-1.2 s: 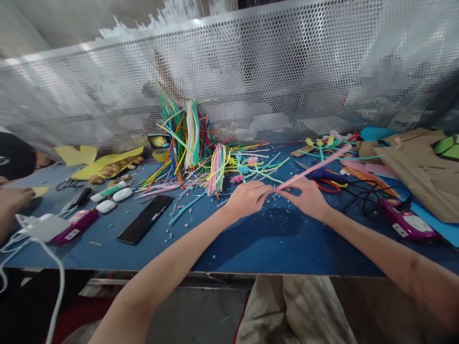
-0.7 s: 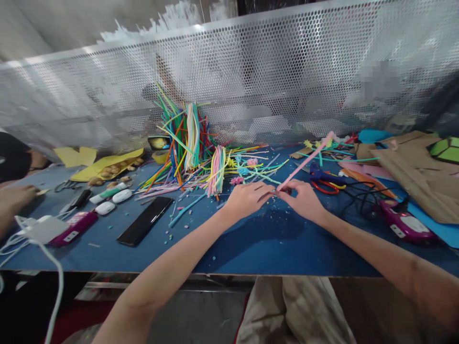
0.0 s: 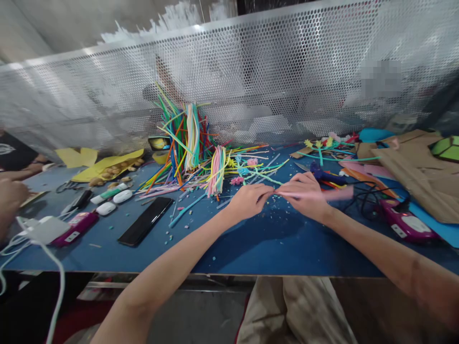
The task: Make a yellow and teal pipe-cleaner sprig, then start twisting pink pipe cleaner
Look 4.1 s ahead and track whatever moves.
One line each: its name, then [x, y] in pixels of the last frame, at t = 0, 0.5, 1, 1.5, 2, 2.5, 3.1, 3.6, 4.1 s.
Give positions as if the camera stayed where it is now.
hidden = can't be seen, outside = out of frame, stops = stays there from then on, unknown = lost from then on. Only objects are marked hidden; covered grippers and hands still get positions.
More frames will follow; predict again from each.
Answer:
pink pipe cleaner: [314, 195] [296, 165] [311, 181] [288, 162] [297, 238] [298, 164] [308, 221] [291, 156] [314, 182]

